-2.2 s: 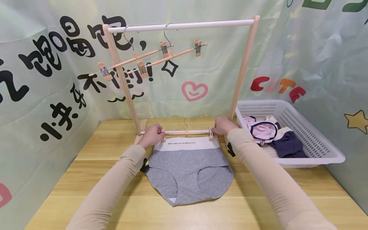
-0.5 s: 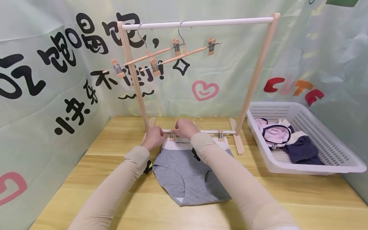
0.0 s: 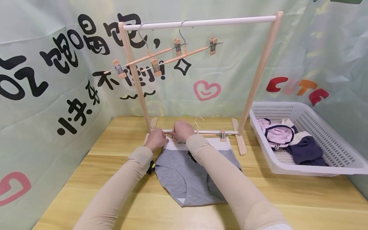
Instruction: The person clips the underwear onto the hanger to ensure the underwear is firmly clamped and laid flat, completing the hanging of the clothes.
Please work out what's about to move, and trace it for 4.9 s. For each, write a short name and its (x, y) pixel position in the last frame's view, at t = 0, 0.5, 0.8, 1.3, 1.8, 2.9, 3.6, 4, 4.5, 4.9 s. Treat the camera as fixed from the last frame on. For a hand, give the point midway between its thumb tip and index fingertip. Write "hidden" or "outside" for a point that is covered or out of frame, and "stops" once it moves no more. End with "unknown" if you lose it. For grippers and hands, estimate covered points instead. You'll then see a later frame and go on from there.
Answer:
right hand: (176, 135) (177, 135) (176, 134) (175, 136) (175, 136) (174, 127) (170, 128) (169, 129) (168, 130) (168, 132)

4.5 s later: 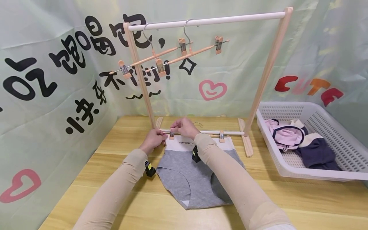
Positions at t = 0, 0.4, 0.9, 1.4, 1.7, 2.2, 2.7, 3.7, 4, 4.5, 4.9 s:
gray underwear with white waistband: (198, 171) (198, 171) (198, 171) (203, 172) stops
left hand: (170, 137) (169, 139) (169, 139) (167, 136) (173, 130) (203, 133) (221, 134) (226, 140) (226, 137) (225, 129) (225, 125)
right hand: (173, 130) (173, 132) (175, 132) (187, 129) (200, 125) (230, 132) (236, 139) (238, 144) (239, 144) (235, 142) (233, 138)

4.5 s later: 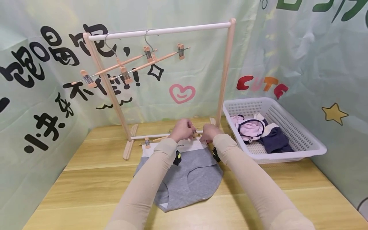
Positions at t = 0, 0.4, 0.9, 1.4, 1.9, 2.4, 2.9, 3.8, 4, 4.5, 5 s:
left hand: (197, 129) (196, 125) (195, 122) (194, 123) (195, 123) (194, 123) (195, 124) (197, 127) (197, 128) (176, 128) (157, 136)
right hand: (207, 140) (205, 136) (205, 135) (204, 133) (203, 132) (202, 132) (203, 131) (204, 132) (206, 134) (208, 136) (208, 137)

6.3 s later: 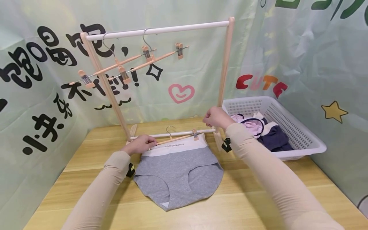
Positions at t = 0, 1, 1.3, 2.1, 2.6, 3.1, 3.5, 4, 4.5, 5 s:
gray underwear with white waistband: (178, 170) (176, 164) (176, 156) (168, 133) (168, 123) (171, 106) (177, 96) (186, 86) (194, 86) (201, 90)
wooden clip hanger: (171, 140) (166, 132) (165, 126) (160, 108) (162, 94) (169, 78) (174, 63) (185, 54) (196, 50) (207, 55)
left hand: (159, 146) (153, 139) (151, 133) (145, 116) (147, 102) (152, 86) (158, 71) (170, 60) (182, 55) (193, 58)
right hand: (208, 122) (227, 85) (225, 85) stops

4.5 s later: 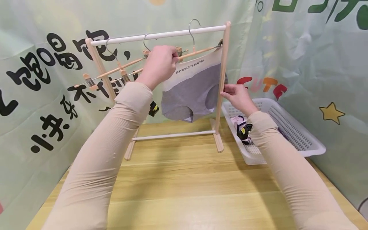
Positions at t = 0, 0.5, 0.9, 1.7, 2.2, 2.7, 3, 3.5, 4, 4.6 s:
gray underwear with white waistband: (193, 88) (201, 91) stops
wooden clip hanger: (195, 53) (205, 58) (211, 57) stops
pink underwear with navy trim: (238, 122) (238, 122) (238, 122) (238, 122) (238, 122) (238, 122) (238, 122) (238, 122) (235, 130) (234, 126)
left hand: (180, 59) (191, 62) (198, 63) (196, 57) (176, 79) (168, 114) (165, 130) (160, 148) (158, 158) (156, 167)
right hand: (223, 90) (224, 90) (223, 90) (223, 90) (223, 90) (227, 97) (237, 111) (249, 127) (256, 129) (258, 116)

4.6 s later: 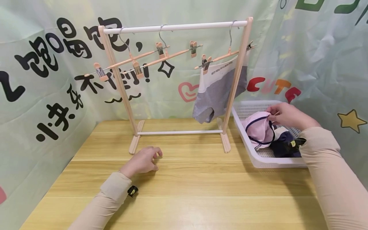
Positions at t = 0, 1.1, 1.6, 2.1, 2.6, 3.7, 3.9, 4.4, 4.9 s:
pink underwear with navy trim: (259, 128) (247, 111) (218, 116) (178, 126) hidden (192, 158) (192, 158) (182, 142) (181, 162)
left hand: (162, 164) (165, 160) (168, 153) (166, 147) (168, 152) (181, 160) (181, 164) (165, 136) (159, 163)
right hand: (271, 118) (263, 88) (229, 89) (195, 103) unknown

